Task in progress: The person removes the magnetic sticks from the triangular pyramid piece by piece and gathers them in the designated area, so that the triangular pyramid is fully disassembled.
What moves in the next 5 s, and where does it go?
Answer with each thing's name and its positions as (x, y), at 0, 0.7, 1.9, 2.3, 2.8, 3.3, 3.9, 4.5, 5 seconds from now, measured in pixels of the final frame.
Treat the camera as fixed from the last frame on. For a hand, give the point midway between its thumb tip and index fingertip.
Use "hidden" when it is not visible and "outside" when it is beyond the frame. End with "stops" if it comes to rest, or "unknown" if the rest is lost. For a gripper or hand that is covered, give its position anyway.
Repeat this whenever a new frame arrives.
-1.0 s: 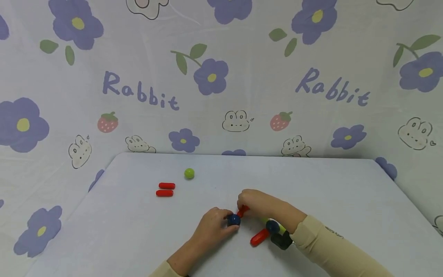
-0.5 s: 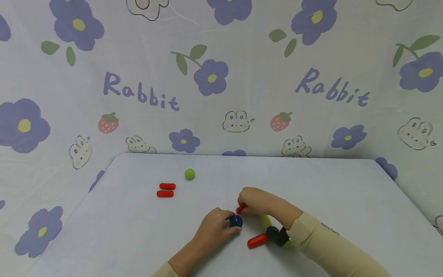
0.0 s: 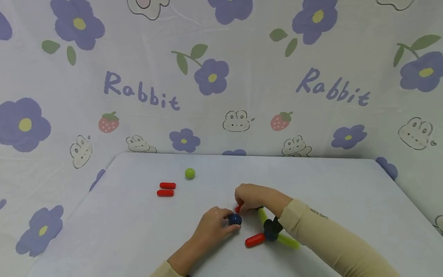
dark blue magnetic ball: (235, 220) (189, 206) (214, 174) stops
red magnetic stick: (239, 209) (242, 209) (247, 207) (248, 207) (249, 207) (249, 207) (242, 221) (237, 222) (235, 224)
dark blue magnetic ball: hidden (263, 206) (263, 206) (262, 202) (263, 204) (259, 207) (253, 210) (252, 218) (250, 222)
red magnetic stick: (255, 240) (254, 238) (254, 238) (254, 238) (254, 238) (254, 238) (264, 250) (269, 259) (275, 261)
lime green magnetic stick: (263, 216) (266, 218) (266, 218) (266, 218) (266, 218) (266, 218) (264, 225) (265, 231) (265, 234)
dark blue magnetic ball: (271, 234) (271, 235) (271, 235) (271, 235) (271, 235) (271, 235) (275, 238) (278, 244) (280, 242)
left hand: (239, 213) (198, 201) (219, 170) (219, 170) (218, 170) (220, 172) (243, 214) (238, 216) (238, 217)
right hand: (242, 204) (244, 203) (250, 198) (256, 200) (263, 199) unknown

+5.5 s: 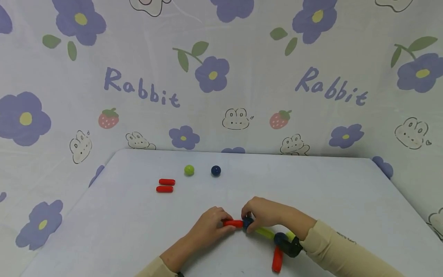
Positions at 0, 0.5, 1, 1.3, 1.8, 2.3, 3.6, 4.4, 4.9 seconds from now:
red magnetic stick: (234, 224) (232, 224) (214, 216) (202, 212) (172, 204) (161, 200) stops
red magnetic stick: (278, 259) (278, 257) (283, 256) (283, 256) (283, 256) (283, 256) (283, 256) (283, 256) (283, 251)
lime green magnetic stick: (291, 235) (290, 234) (296, 232) (295, 233) (295, 233) (295, 233) hidden hidden (294, 218)
left hand: (237, 217) (233, 216) (217, 209) (206, 206) (180, 200) (170, 196) (173, 193) (247, 213) (252, 220)
right hand: (246, 218) (245, 219) (250, 217) (249, 217) (249, 217) (250, 216) (266, 219) (259, 223) (257, 222)

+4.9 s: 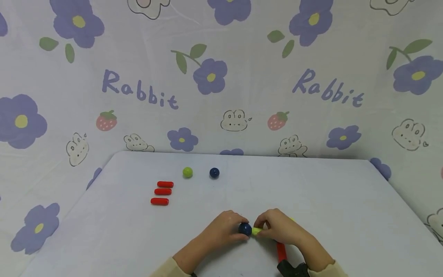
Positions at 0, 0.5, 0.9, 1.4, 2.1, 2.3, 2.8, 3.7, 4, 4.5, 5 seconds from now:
dark blue magnetic ball: (245, 229) (228, 215) (225, 213) (229, 206) (239, 178) (237, 176) stops
left hand: (250, 221) (235, 208) (231, 206) (234, 199) (243, 172) (242, 170) (240, 169) (239, 169) (240, 169) (239, 171) (238, 177)
right hand: (256, 224) (258, 221) (260, 219) (258, 219) (259, 219) (259, 220) (259, 221) (265, 220) (275, 222) stops

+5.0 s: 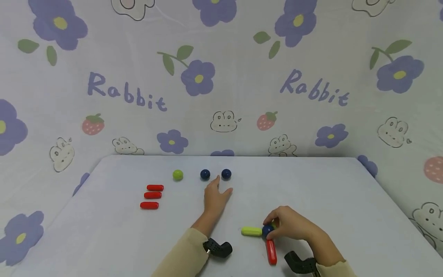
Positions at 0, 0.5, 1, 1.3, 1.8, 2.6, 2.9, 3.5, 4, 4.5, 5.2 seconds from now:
red magnetic stick: (271, 252) (264, 248) (251, 250) (248, 251) (248, 252) (241, 248) (241, 246) (234, 238) (213, 235) (173, 220) (143, 217)
lime green magnetic stick: (252, 232) (247, 227) (235, 227) (234, 229) (234, 231) (234, 227) (233, 226) (233, 226) (239, 223) stops
dark blue magnetic ball: (269, 231) (264, 228) (251, 231) (250, 232) (250, 232) (248, 230) (248, 230) (249, 229) (254, 226) stops
lime green magnetic stick: (275, 224) (272, 224) (259, 226) (258, 227) (258, 227) (257, 227) (257, 226) (257, 226) (264, 223) stops
left hand: (229, 178) (229, 200) (235, 217) (234, 220) (234, 224) (240, 234) (242, 242) (236, 232) (215, 228) (178, 214) (152, 211)
right hand: (264, 223) (260, 221) (249, 222) (247, 222) (248, 223) (245, 223) (245, 222) (246, 222) (251, 218) stops

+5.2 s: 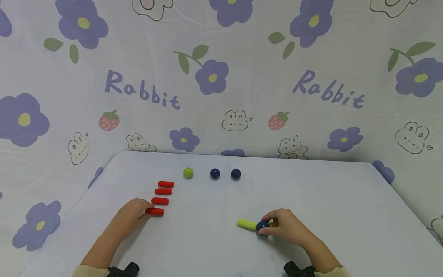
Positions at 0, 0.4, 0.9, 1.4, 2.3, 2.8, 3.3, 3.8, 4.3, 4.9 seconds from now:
lime green magnetic stick: (247, 225) (247, 225) (247, 225) (245, 227) (237, 234) (236, 233) (236, 233) (218, 219) (179, 211) (158, 216)
dark blue magnetic ball: (262, 228) (262, 228) (262, 228) (262, 229) (251, 234) (250, 234) (249, 236) (256, 232) (257, 227) (257, 227)
lime green magnetic stick: (272, 225) (272, 225) (272, 225) (271, 226) (261, 231) (259, 231) (259, 232) (266, 228) (266, 224) (266, 223)
left hand: (162, 207) (162, 207) (175, 203) (230, 214) (239, 225) (238, 224) (237, 224) (223, 213) (187, 208) (167, 211)
right hand: (259, 219) (260, 219) (259, 219) (259, 220) (249, 225) (249, 225) (248, 226) (254, 223) (255, 219) (254, 218)

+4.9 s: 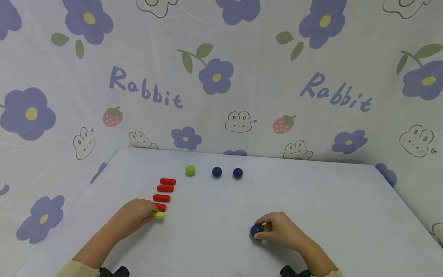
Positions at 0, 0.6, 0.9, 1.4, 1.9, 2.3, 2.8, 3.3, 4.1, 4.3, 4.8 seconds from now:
lime green magnetic stick: (157, 215) (153, 218) (149, 220) stops
dark blue magnetic ball: (256, 231) (255, 234) (254, 236) (253, 236) (249, 234) (243, 233) (241, 233) (243, 232) (242, 213) (251, 203) (262, 185)
lime green magnetic stick: (266, 228) (265, 231) (262, 225) (261, 230) (264, 233) (258, 235) (257, 235) (258, 236) (269, 229) (270, 229) (274, 230)
left hand: (166, 211) (163, 213) (165, 213) (189, 219) (231, 224) (247, 225) (247, 224) (248, 224) (247, 205) (254, 198) (265, 180)
right hand: (254, 222) (254, 225) (252, 227) (253, 225) (262, 225) (258, 228) (257, 228) (259, 229) (268, 222) (269, 222) (273, 223)

